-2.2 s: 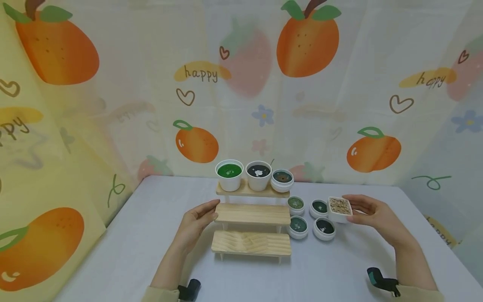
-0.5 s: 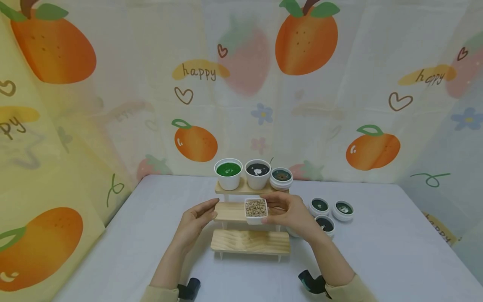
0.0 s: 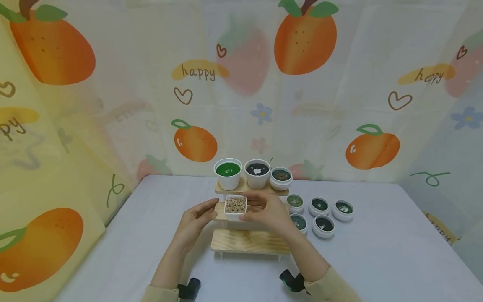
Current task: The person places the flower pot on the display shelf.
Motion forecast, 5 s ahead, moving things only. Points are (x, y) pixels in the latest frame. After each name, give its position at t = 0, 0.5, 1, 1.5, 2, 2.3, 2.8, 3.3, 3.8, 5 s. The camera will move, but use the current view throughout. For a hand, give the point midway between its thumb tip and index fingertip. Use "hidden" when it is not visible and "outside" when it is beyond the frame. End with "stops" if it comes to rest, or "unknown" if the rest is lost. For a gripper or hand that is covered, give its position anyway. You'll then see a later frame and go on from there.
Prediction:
right hand: (237, 204) (229, 202) (228, 202) (228, 202) (229, 202) (239, 203) (253, 209) (272, 211) (288, 211) (323, 213)

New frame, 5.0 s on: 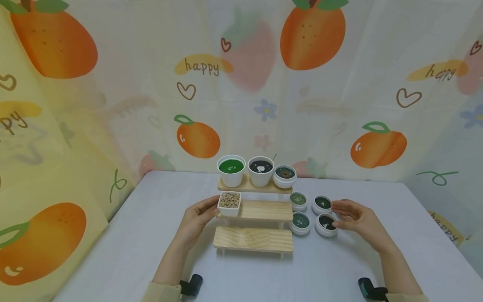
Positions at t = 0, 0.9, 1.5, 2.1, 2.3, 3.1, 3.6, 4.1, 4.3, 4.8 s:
round white pot with black filling: (327, 225) (327, 225) (328, 225) (327, 225) (328, 224) (325, 217) (319, 212) (308, 208) (303, 207) (282, 208)
right hand: (327, 212) (324, 219) (322, 222) (322, 221) (322, 221) (320, 214) (316, 209) (306, 206) (299, 205) (279, 207)

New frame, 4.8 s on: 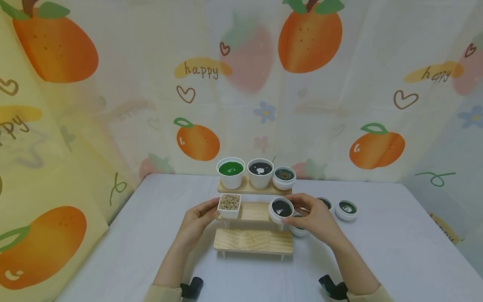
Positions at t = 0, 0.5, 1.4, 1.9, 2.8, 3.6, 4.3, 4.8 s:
round white pot with black filling: (281, 210) (266, 210) (258, 207) stops
right hand: (279, 208) (264, 208) (254, 204) (254, 203) (254, 204) (266, 206) (281, 205) (292, 208)

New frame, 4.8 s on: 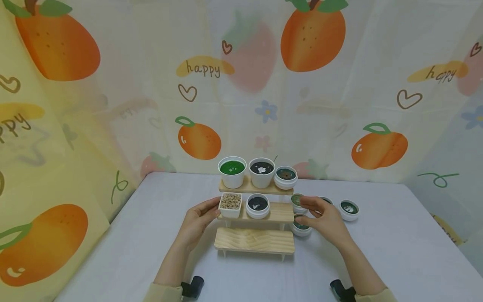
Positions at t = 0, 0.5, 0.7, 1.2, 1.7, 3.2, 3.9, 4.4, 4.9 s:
round white pot with teal filling: (301, 226) (301, 226) (301, 226) (301, 226) (302, 224) (302, 221) (308, 214) (308, 207) (296, 209)
right hand: (293, 207) (295, 209) (295, 211) (295, 218) (295, 221) (296, 219) (303, 211) (304, 204) (291, 206)

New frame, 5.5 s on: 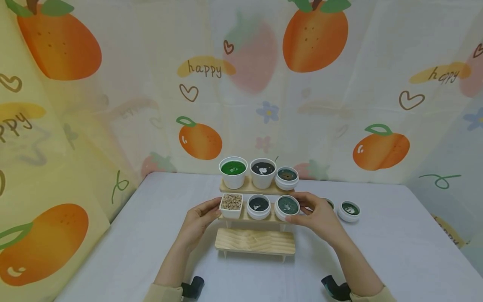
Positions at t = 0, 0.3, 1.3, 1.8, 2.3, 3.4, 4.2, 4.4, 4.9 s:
right hand: (283, 205) (282, 206) (282, 205) (284, 205) (296, 205) (323, 200) (343, 199) (345, 200) (348, 203)

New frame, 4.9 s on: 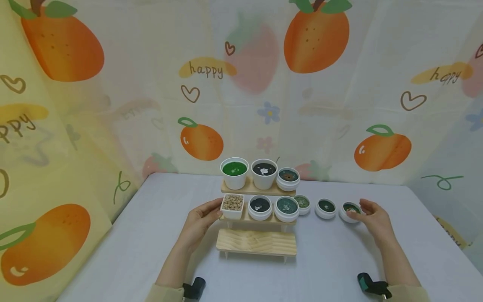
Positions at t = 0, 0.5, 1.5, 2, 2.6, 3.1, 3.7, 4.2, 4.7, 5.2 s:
round white pot with dark green filling: (350, 212) (351, 212) (351, 211) (352, 205) (345, 197) (334, 193) (313, 198) (282, 211) (249, 227) (234, 241)
right hand: (349, 204) (348, 208) (347, 208) (346, 201) (340, 193) (329, 189) (307, 196) (277, 210) (245, 224) (229, 237)

